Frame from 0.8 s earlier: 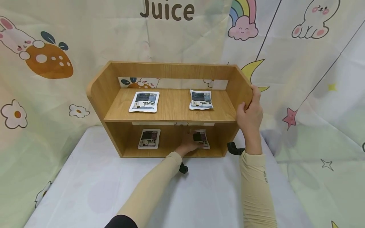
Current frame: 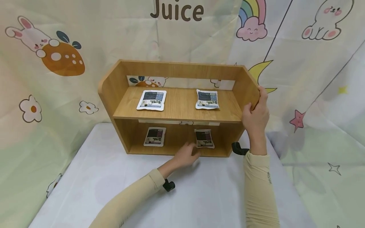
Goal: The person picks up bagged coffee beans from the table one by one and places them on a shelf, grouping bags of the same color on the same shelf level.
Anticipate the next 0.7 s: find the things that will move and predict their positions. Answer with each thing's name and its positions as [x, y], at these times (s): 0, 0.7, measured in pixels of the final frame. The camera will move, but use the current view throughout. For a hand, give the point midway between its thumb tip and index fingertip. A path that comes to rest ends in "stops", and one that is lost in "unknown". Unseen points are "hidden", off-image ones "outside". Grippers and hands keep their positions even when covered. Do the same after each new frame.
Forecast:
left hand: [200, 150] [172, 165]

